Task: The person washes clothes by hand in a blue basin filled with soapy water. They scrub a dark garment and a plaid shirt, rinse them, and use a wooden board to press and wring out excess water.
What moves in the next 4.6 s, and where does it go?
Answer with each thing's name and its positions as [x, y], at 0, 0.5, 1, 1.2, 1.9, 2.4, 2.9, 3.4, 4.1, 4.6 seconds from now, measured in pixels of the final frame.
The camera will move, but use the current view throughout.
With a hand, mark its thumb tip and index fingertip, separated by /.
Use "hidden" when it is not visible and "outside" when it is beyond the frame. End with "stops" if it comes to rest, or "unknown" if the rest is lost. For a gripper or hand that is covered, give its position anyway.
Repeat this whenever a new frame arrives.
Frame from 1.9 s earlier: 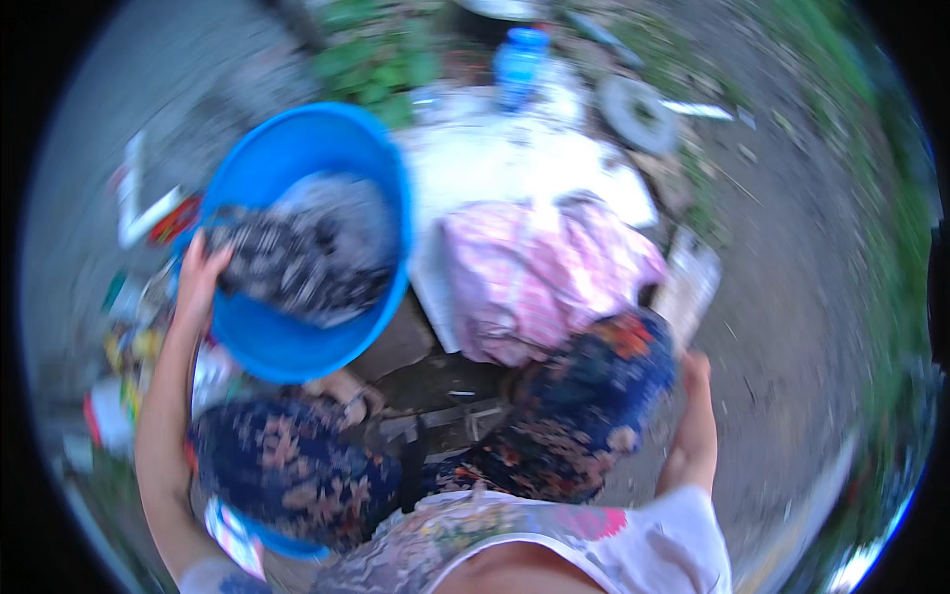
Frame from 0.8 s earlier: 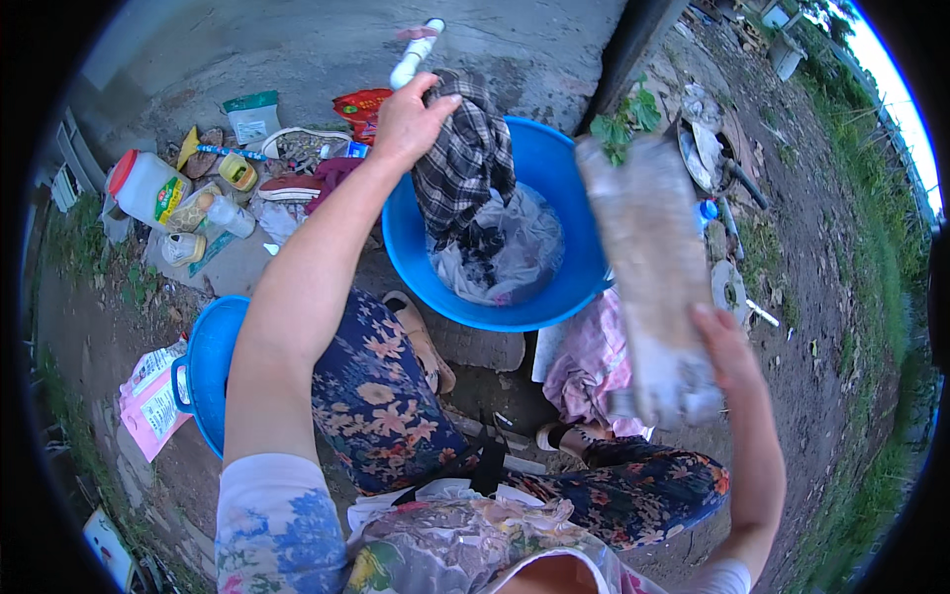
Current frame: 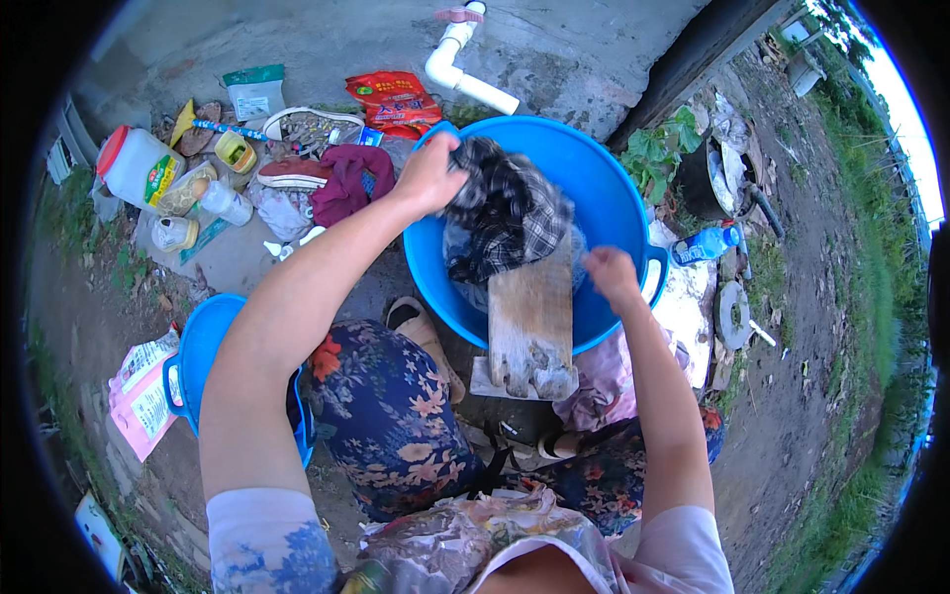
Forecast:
dark plaid garment: [505, 211] [487, 235] [509, 240] [493, 234] [508, 231] [504, 240] [479, 220] [492, 161] [517, 197] [537, 246]
worn wooden board: [530, 319] [581, 307] [685, 309] [675, 316] [637, 303] [638, 310] [615, 308] [554, 305] [563, 326] [563, 326]
left hand: [464, 177]/[450, 156] [522, 210]/[512, 167] [518, 239]/[516, 212] [495, 228]/[504, 212] [520, 245]/[539, 223] [533, 255]/[552, 241] [460, 149]/[469, 146] [489, 72]/[506, 63] [491, 171]/[505, 146] [500, 246]/[491, 254]
right hand: [574, 253]/[586, 249] [609, 307]/[623, 270] [715, 360]/[742, 324] [710, 360]/[735, 328] [669, 347]/[689, 315] [672, 342]/[691, 312] [638, 314]/[655, 280] [538, 272]/[551, 254] [634, 127]/[631, 114] [564, 280]/[558, 262]

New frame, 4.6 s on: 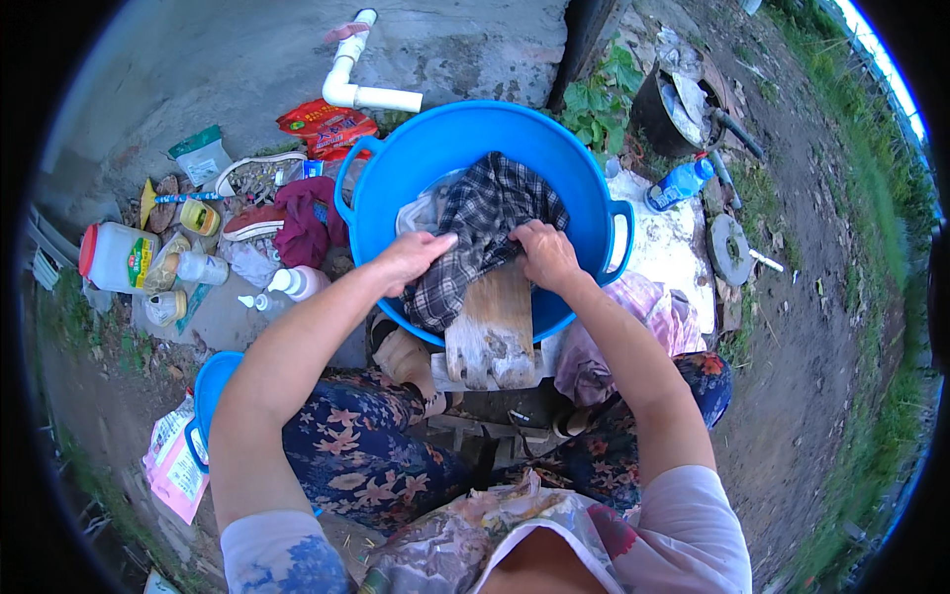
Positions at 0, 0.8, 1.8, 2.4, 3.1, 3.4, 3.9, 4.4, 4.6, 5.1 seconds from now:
dark plaid garment: [487, 230] [467, 212] [421, 202] [417, 183] [499, 249] [478, 210] [504, 250] [490, 256] [490, 256] [479, 255]
worn wooden board: [491, 324] [474, 325] [560, 293] [485, 367] stops
blue plastic detergent bottle: [678, 184] [678, 184] [678, 184] [678, 184] [678, 184] [678, 184] [678, 184] [672, 190] [679, 187] [611, 224]
left hand: [448, 241]/[445, 251] [428, 183]/[420, 166] [377, 149]/[370, 135] [374, 140]/[380, 123] [448, 285]/[431, 293] [393, 209]/[403, 200] [426, 304]/[420, 295] [398, 285]/[391, 283] [418, 270]/[411, 274] [424, 238]/[421, 236]
right hand: [525, 256]/[515, 240] [512, 277]/[525, 253] [577, 216]/[578, 217] [465, 219]/[450, 219] [581, 228]/[577, 221] [574, 147]/[569, 140] [688, 205]/[695, 206] [659, 190]/[682, 185] [668, 189]/[683, 188] [625, 220]/[607, 198]

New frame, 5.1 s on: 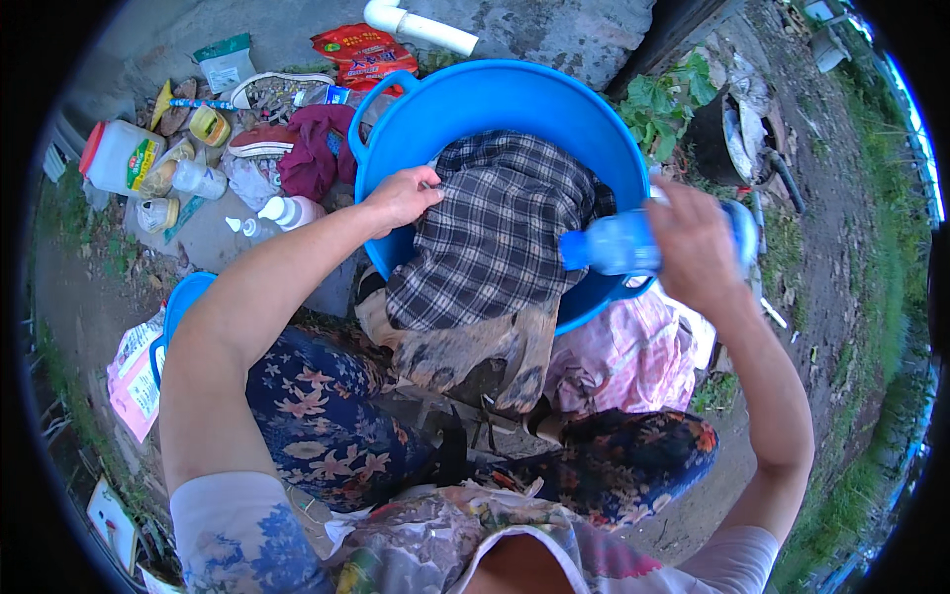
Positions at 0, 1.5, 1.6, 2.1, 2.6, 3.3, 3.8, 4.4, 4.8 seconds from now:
dark plaid garment: [497, 230] [502, 237] [502, 235] [489, 230] [501, 243] [525, 235] [519, 236] [504, 235] [504, 235]
blue plastic detergent bottle: [653, 242] [658, 194] [664, 218] [621, 245] [664, 227] [734, 217] [701, 253] [711, 244] [711, 244]
left hand: [442, 196]/[439, 192] [475, 208]/[491, 178] [473, 205]/[478, 182] [470, 167]/[478, 164] [469, 272]/[485, 268] [456, 267]/[469, 258] [446, 289]/[451, 277] [222, 374]/[230, 372] [316, 404]/[313, 382]
right hand: [668, 241]/[656, 211] [664, 210]/[666, 176] [674, 236]/[674, 203] [636, 252]/[631, 227] [669, 242]/[674, 209] [713, 240]/[754, 207] [685, 250]/[703, 250] [726, 268]/[730, 252] [723, 251]/[731, 228]

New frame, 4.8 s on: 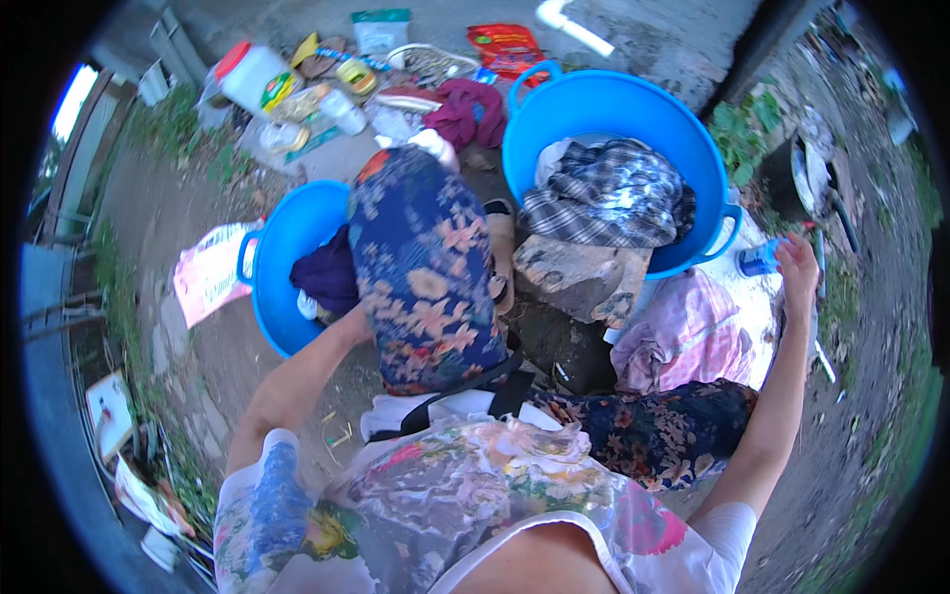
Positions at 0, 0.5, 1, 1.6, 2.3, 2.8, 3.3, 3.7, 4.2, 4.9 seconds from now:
dark plaid garment: [609, 196] [609, 196] [614, 197] [611, 194] [619, 193] [618, 221] [612, 216] [614, 215] [611, 214] [609, 208]
left hand: [407, 310]/[409, 291] [497, 182]/[500, 166] [602, 238]/[604, 181] unknown
right hand: [780, 248]/[787, 232] [692, 189]/[686, 179] [693, 181]/[687, 173] [647, 169]/[652, 158] [680, 151]/[695, 164] [648, 163]/[664, 173] [635, 163]/[648, 168] [636, 156]/[649, 164] [631, 166]/[645, 176] [611, 161]/[625, 168]

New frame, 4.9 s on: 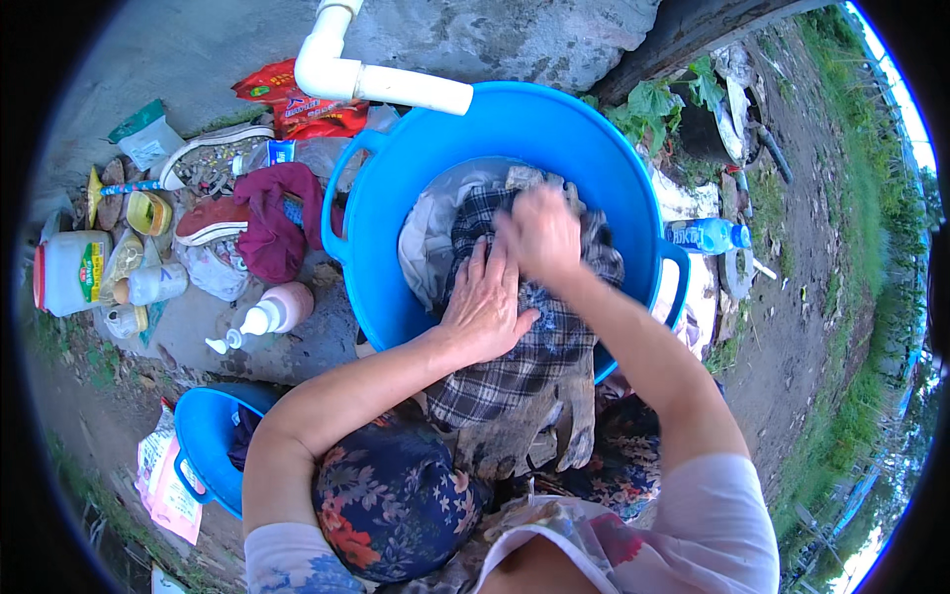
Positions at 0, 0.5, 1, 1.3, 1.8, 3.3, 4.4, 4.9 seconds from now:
dark plaid garment: [522, 309] [527, 299] [526, 315] [527, 310] [540, 275] [520, 295] [503, 307] [513, 309]
left hand: [531, 313]/[510, 245] [527, 312]/[508, 240] [526, 333]/[514, 263] [543, 334]/[535, 268] [448, 378]/[462, 338] [513, 323]/[487, 238] [497, 329]/[472, 253] [504, 327]/[475, 251]
right hand: [499, 220]/[521, 220] [532, 168]/[553, 186] [542, 245]/[557, 214] [521, 199]/[541, 189] [535, 226]/[554, 215] [553, 216]/[569, 201] [484, 322]/[505, 274] [474, 278]/[500, 241]

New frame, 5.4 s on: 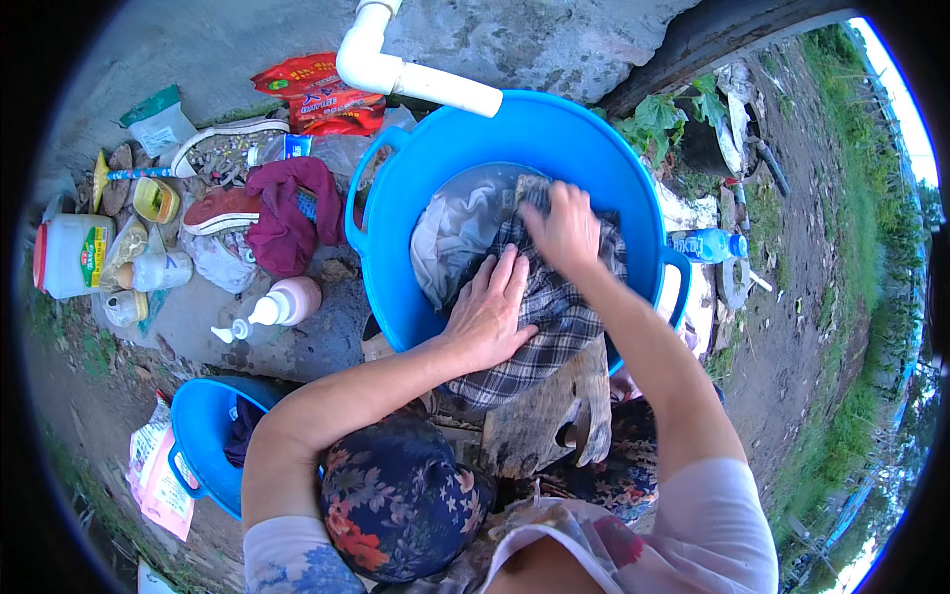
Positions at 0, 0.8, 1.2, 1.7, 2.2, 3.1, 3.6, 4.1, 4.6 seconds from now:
dark plaid garment: [537, 297] [535, 312] [532, 285] [516, 276] [540, 295] [541, 278] [539, 283] [530, 292] [528, 291]
left hand: [527, 332]/[517, 253] [531, 328]/[508, 260] [525, 229]/[506, 196] [449, 243]/[444, 222] [542, 183]/[548, 209] [543, 342]/[528, 263] [540, 341]/[518, 262] [533, 342]/[513, 269] [530, 347]/[517, 276]
right hand: [524, 207]/[551, 198] [512, 266]/[526, 247] [592, 299]/[609, 315] [582, 304]/[594, 289] [687, 280]/[695, 268] [540, 194]/[557, 187] [552, 215]/[559, 200] [536, 269]/[548, 258] [530, 316]/[548, 305]

